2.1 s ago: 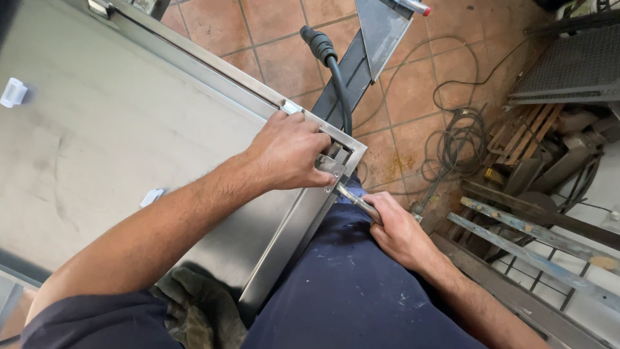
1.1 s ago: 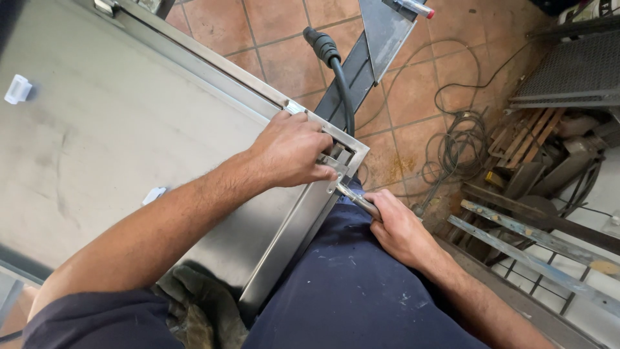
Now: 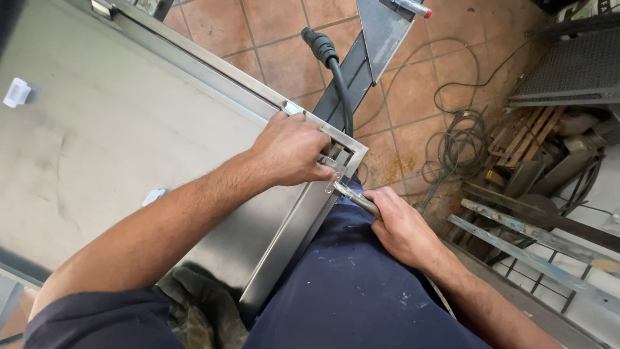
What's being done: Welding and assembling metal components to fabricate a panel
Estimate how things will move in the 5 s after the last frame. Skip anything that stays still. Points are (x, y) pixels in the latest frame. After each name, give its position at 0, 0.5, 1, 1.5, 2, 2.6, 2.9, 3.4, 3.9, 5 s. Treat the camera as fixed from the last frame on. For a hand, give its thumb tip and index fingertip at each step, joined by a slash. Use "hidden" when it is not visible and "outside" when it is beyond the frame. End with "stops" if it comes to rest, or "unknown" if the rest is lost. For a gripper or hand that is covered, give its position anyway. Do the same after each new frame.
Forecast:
leather welding glove: (199, 307) (199, 307) (199, 307) (199, 307) (199, 307) (199, 307) (199, 307) (199, 307) (199, 307) outside
left hand: (337, 174)/(322, 154) (336, 174)/(323, 155) (338, 174)/(322, 154) (337, 175)/(322, 155) (336, 175)/(323, 155) (334, 175)/(323, 155) (323, 151)/(319, 136) (309, 182)/(296, 161) (315, 331)/(315, 326) outside
right hand: (378, 222)/(362, 195) (363, 217)/(365, 201) (365, 217)/(362, 198) (359, 213)/(363, 199) (356, 211)/(363, 200) (356, 214)/(365, 199) (354, 215)/(364, 200) (369, 230)/(364, 195) (399, 216)/(389, 208) outside

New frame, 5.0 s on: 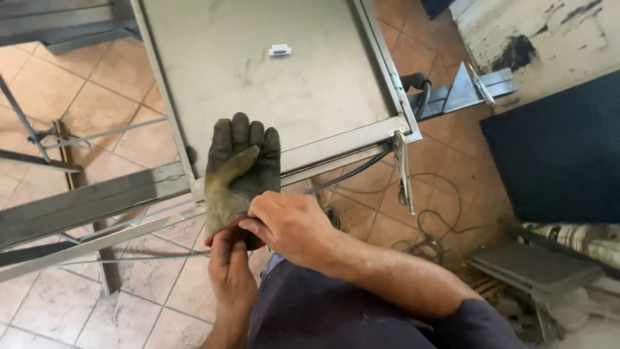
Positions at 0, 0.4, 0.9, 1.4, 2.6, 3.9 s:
black welding torch: (415, 81) (415, 81) (415, 81) (415, 81) (519, 81) (462, 136)
leather welding glove: (240, 179) (251, 193) (358, 152) (454, 125) (407, 216) (402, 160)
left hand: (238, 239)/(246, 224) (260, 239)/(268, 234) (362, 167)/(374, 155) (435, 91)/(476, 56) (382, 196)/(412, 147) (412, 119)/(414, 109)
right hand: (242, 219)/(267, 221) (255, 253)/(271, 254) (399, 217)/(417, 225) (496, 196)/(507, 198) (508, 103)/(526, 77) (481, 130)/(485, 144)

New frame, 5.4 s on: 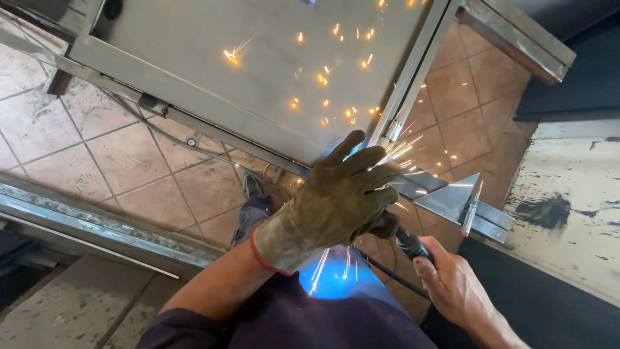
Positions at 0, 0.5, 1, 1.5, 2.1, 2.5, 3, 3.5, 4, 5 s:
black welding torch: (411, 244) (417, 246) (412, 248) (413, 245) (380, 295) (298, 281) (289, 229) (291, 217) (287, 221) (288, 222)
leather welding glove: (329, 202) (325, 197) (295, 185) (294, 183) (268, 140) (300, 119) (367, 88) (377, 88) (348, 129) (364, 119)
left hand: (410, 209)/(390, 192) (397, 224)/(390, 177) (316, 146)/(338, 121) (316, 155)/(327, 133) (315, 141)/(327, 128) (371, 144)/(386, 162) (404, 113)/(413, 154) (401, 123)/(421, 151) (350, 197)/(381, 197) (384, 176)/(381, 187)
right hand: (417, 257)/(412, 253) (424, 257)/(411, 240) (418, 261)/(410, 256) (425, 262)/(415, 255) (374, 320)/(366, 307) (275, 298)/(298, 281) (239, 257)/(263, 258) (235, 250)/(257, 256) (229, 252)/(254, 259) (238, 248)/(252, 264)

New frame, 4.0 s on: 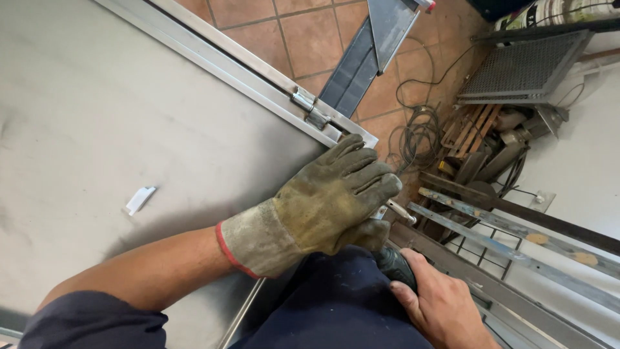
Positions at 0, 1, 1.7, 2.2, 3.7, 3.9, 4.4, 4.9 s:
black welding torch: (392, 264) (396, 266) (454, 215) (462, 119) (350, 55) (346, 47) (363, 55) outside
leather welding glove: (315, 206) (315, 208) (284, 222) (360, 309) (391, 228) (395, 237) (391, 233) (410, 299)
left hand: (392, 225)/(398, 187) (396, 226)/(391, 194) (341, 178)/(356, 130) (346, 257)/(337, 256) (385, 172)/(355, 177) (397, 189)/(347, 176) (382, 180)/(359, 176) (393, 284)/(327, 260)
right hand: (395, 283)/(401, 254) (395, 280)/(406, 255) (470, 237)/(455, 210) (497, 132)/(477, 131) (365, 62)/(395, 48) (357, 55)/(380, 52) (380, 70)/(386, 74) outside

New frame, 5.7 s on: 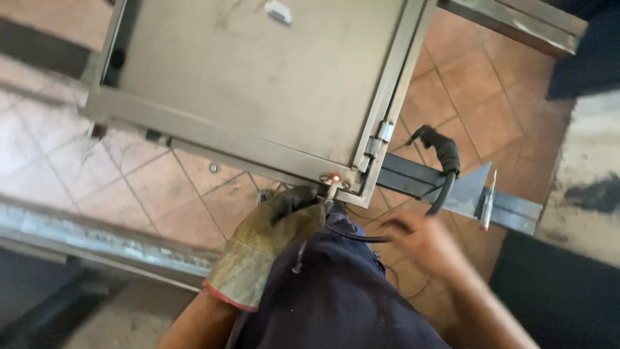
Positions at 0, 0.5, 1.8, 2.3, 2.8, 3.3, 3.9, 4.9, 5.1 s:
metal locking pliers: (320, 218) (315, 219) (390, 256) (416, 173) stops
leather welding glove: (263, 242) (267, 251) (304, 302) (283, 310) (276, 294) (295, 274) (302, 296) (292, 292) (287, 300)
white plastic magnetic catch: (278, 12) (278, 12) (278, 12) (278, 12) (278, 12) (278, 12) hidden (297, 183) (280, 192)
left hand: (329, 207)/(328, 189) (315, 264)/(308, 248) (381, 280)/(379, 260) (346, 297)/(351, 275) (331, 243)/(335, 240) (346, 239)/(356, 223) (269, 15)/(276, 15) (280, 184)/(326, 172) (275, 195)/(297, 189)
right hand: (387, 231)/(381, 222) (304, 252)/(297, 265) (373, 272)/(364, 264) (410, 205)/(416, 195) (412, 237)/(440, 209) (371, 275)/(370, 259) outside/(372, 325) outside/(328, 330) (318, 343)/(322, 322)

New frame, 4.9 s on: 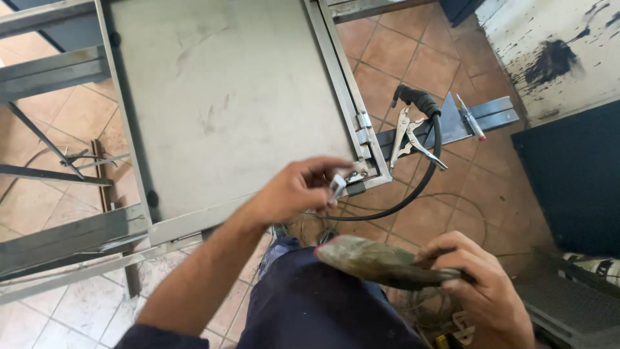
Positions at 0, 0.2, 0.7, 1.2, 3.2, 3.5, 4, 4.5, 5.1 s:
leather welding glove: (387, 264) (388, 274) (399, 276) (402, 277) (351, 225) (381, 214) (414, 270) (412, 308) (379, 264)
white plastic magnetic catch: (336, 186) (329, 201) (322, 198) (321, 185) (326, 181) stops
white plastic magnetic catch: hidden hidden hidden hidden (287, 41) (283, 110) (303, 184) stops
hinged steel door panel: (232, 87) (232, 87) (232, 87) (232, 87) (232, 87) (232, 87) (232, 87) (232, 87) (231, 55)
left hand: (325, 196)/(349, 167) (326, 206)/(338, 192) (313, 198)/(322, 195) (318, 194)/(315, 185) (290, 36)/(293, 36) (284, 111)/(290, 107) (306, 188)/(297, 190) (301, 200)/(303, 167) (258, 209)/(228, 166)
right hand: (448, 283)/(433, 274) (433, 283)/(425, 272) (445, 286)/(436, 277) (448, 289)/(436, 279) (501, 227)/(487, 219) (450, 234)/(437, 219) (490, 281)/(469, 265) (493, 325)/(470, 306) (443, 240)/(430, 234)

